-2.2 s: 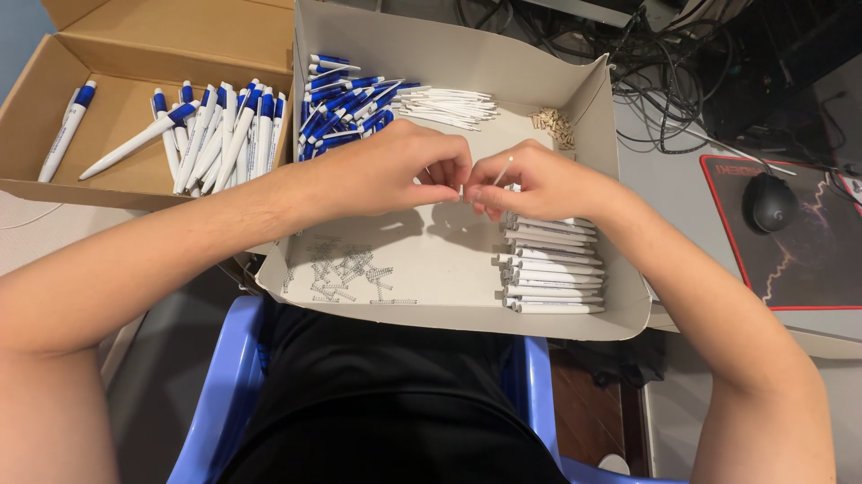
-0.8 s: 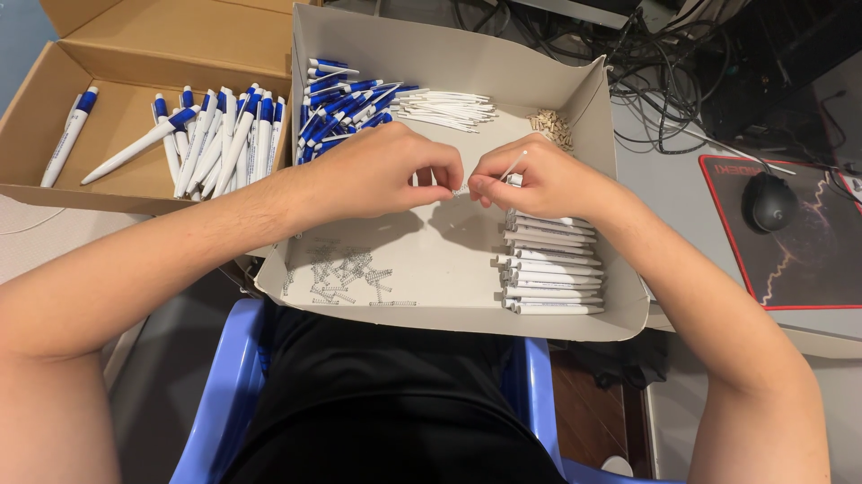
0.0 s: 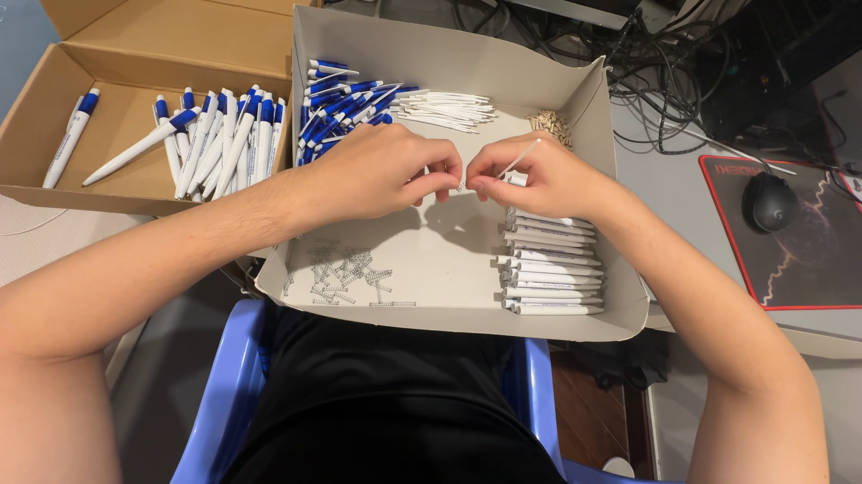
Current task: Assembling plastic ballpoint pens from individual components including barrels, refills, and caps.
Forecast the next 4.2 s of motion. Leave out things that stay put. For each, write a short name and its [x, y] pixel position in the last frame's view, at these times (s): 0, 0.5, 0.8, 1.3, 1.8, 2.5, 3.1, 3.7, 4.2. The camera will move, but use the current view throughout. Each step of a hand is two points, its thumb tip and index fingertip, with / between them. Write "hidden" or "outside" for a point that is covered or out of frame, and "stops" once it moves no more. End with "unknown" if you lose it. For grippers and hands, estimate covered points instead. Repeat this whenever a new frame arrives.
thin white ink refill: [517, 160] [526, 155] [525, 157] [530, 155] [535, 155] [534, 161] [550, 162] [562, 177] [599, 218]
small metal spring: [462, 187] [460, 177] [461, 179] [465, 181] [469, 176] [467, 181] [468, 174] [472, 171] [493, 195]
small metal spring: hidden hidden hidden hidden hidden hidden [474, 172] [480, 169] [497, 194]
left hand: [447, 181]/[447, 188] [452, 166]/[435, 189] [450, 168]/[437, 190] [455, 177]/[457, 180] [451, 171]/[435, 197] [454, 176]/[456, 180] [451, 173]/[445, 200] [464, 174]/[455, 197] [485, 198]/[478, 215]
right hand: [470, 182]/[472, 193] [473, 174]/[466, 177] [474, 177]/[461, 178] [477, 169]/[475, 188] [476, 175]/[471, 172] [478, 177]/[474, 184] [478, 170]/[482, 170] [486, 174]/[484, 164] [503, 188]/[507, 187]

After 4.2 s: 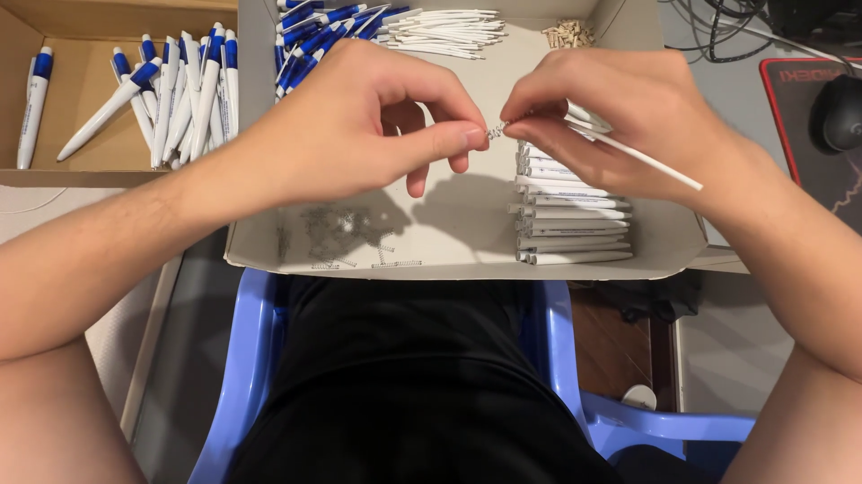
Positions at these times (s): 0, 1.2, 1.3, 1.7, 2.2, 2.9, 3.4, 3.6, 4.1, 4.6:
thin white ink refill: [630, 152] [648, 158] [650, 155] [650, 162] [626, 175] [674, 166] [676, 164] [683, 161] [686, 170] [689, 171]
small metal spring: [493, 132] [494, 140] [494, 138] [486, 159] [478, 138] [498, 137] [506, 147] [511, 145] [508, 146] [505, 156]
small metal spring: [498, 130] [503, 140] [504, 138] [492, 165] [483, 161] [502, 141] [512, 147] [516, 143] [521, 148] [515, 157]
left hand: [481, 138]/[475, 160] [502, 153]/[479, 147] [502, 152]/[475, 147] [487, 107]/[445, 139] [487, 141]/[448, 145] [491, 157]/[493, 159] [501, 171]/[486, 168] [504, 168]/[490, 166] [496, 162]/[488, 174] [504, 185]/[495, 174]
right hand: [507, 122]/[512, 120] [522, 134]/[515, 164] [524, 135]/[515, 168] [514, 165]/[527, 208] [483, 195]/[505, 140] [515, 149]/[517, 154] [520, 157]/[514, 161] [514, 162]/[524, 154] [514, 167]/[543, 149] [515, 167]/[534, 158]

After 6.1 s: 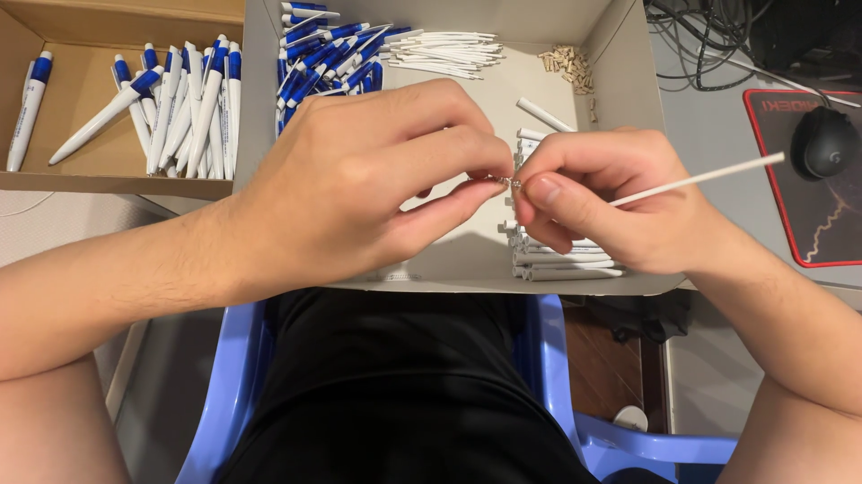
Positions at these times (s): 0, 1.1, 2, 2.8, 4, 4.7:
thin white ink refill: [684, 183] [698, 183] [651, 203] [618, 164] [608, 176] [551, 137]
small metal spring: [509, 181] hidden hidden hidden [486, 162] [476, 129]
small metal spring: [516, 184] hidden hidden [487, 208] stops
left hand: [494, 170]/[497, 177] [508, 193]/[498, 147] [499, 172]/[504, 172] [467, 133]/[481, 135] [468, 165]/[480, 169] [461, 125]/[461, 133]
right hand: [535, 186]/[528, 218] [542, 144]/[548, 157] [506, 179]/[517, 187] [544, 123]/[499, 122] [540, 140]/[531, 134] [537, 137]/[510, 133]

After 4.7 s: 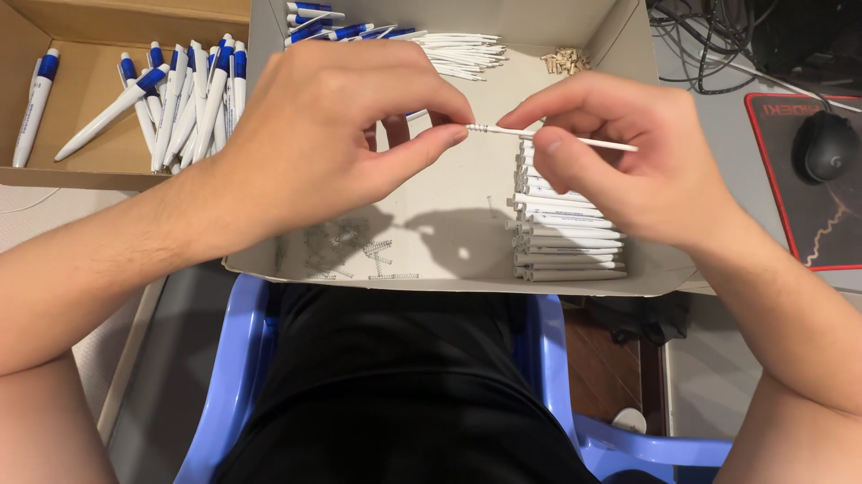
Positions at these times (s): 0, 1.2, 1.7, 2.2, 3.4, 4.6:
thin white ink refill: [552, 136] [466, 124] [435, 167] [432, 140] hidden hidden
small metal spring: [478, 128] [467, 124] [459, 164] [462, 141] hidden hidden
white pen barrel: hidden hidden [557, 124] [550, 77] [489, 148] [479, 181]
left hand: [463, 123]/[463, 131] [483, 146]/[480, 142] [458, 177]/[449, 174] [437, 145]/[456, 142] [424, 144]/[504, 46] [396, 142]/[396, 136]
right hand: [538, 136]/[511, 132] [518, 96]/[495, 106] [546, 111]/[570, 118] [564, 95]/[576, 101] [496, 172]/[494, 162] [483, 194]/[474, 187]

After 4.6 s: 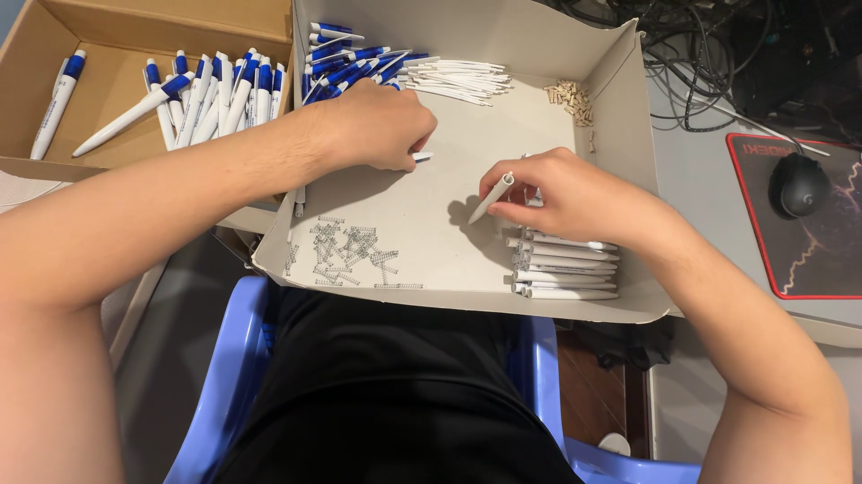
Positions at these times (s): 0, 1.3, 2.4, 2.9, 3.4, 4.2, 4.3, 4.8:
white pen barrel: [490, 199] [482, 170] [478, 173] [479, 188] [481, 202] [483, 204] [483, 202] hidden
blue pen cap with white clip: [415, 157] [483, 216] [477, 218] [478, 217] [478, 222] stops
small beige click insert: hidden hidden hidden hidden [573, 109] [499, 194] [495, 193] [487, 195]
left hand: [408, 158]/[409, 153] [474, 223]/[487, 221] [469, 225]/[479, 225] [469, 217]/[488, 218] [471, 227]/[489, 225] [468, 230]/[485, 229] [468, 231]/[485, 228] [466, 224]/[491, 228]
right hand: [493, 211]/[483, 205] [544, 153]/[528, 141] [616, 136]/[607, 151] [588, 133]/[594, 143] [574, 121]/[548, 121] [506, 197]/[498, 193] [502, 197]/[493, 192] [492, 199]/[483, 190]

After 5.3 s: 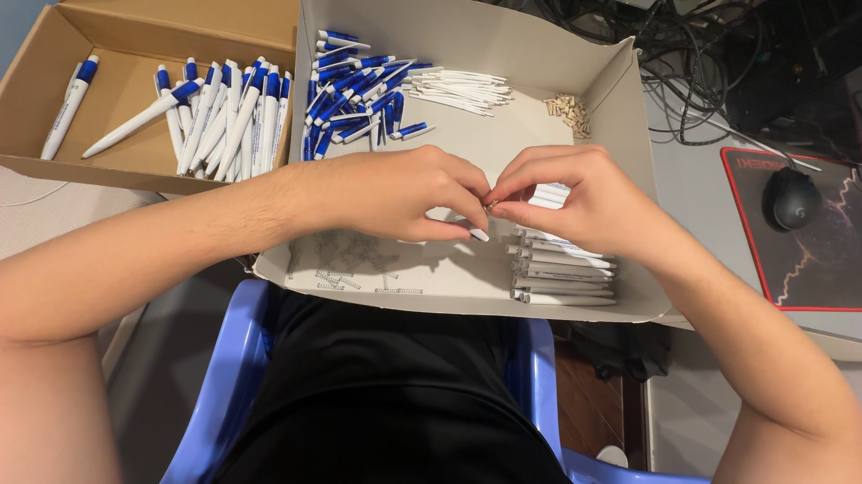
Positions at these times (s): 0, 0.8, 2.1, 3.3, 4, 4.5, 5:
white pen barrel: hidden [475, 221] [470, 222] [507, 195] [518, 188] [514, 200] [516, 198]
blue pen cap with white clip: [475, 233] [477, 180] [472, 186] [446, 186] [448, 171] [444, 187] [450, 180]
left hand: [467, 232]/[487, 238] [486, 192]/[497, 187] [473, 196]/[482, 202] [460, 209]/[465, 186] [457, 177]/[457, 176] [457, 197]/[454, 194] [453, 183]/[451, 194]
right hand: [497, 211]/[487, 206] [491, 211]/[489, 206] [486, 216]/[475, 209] [491, 192]/[471, 184] [547, 200]/[539, 185] [543, 196]/[524, 207] [536, 205]/[518, 208]

